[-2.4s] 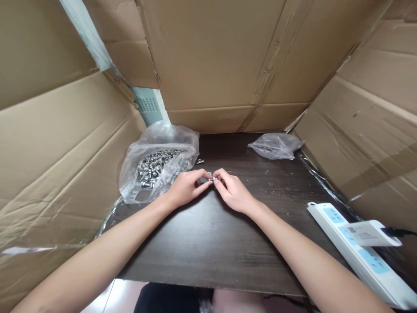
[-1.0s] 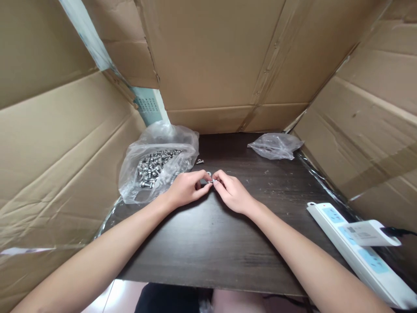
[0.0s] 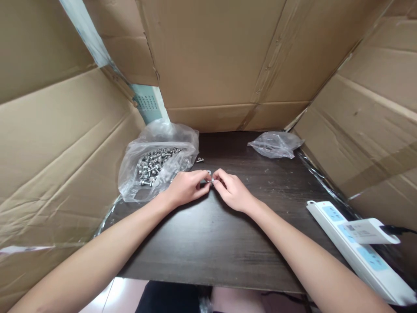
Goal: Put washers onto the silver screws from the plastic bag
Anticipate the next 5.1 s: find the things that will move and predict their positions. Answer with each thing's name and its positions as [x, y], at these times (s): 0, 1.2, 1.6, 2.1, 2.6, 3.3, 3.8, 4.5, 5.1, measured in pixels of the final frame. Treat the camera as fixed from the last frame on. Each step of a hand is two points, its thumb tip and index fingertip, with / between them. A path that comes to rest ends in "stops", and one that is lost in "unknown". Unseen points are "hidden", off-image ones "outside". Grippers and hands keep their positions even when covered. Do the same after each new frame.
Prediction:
right hand: [215, 181]/[215, 184] [214, 179]/[214, 186] [213, 181]/[213, 185] [213, 181]/[214, 186] [214, 181]/[219, 189] [214, 183]/[217, 189] [214, 182]/[220, 191] [214, 183]/[218, 190] [214, 182]/[215, 189]

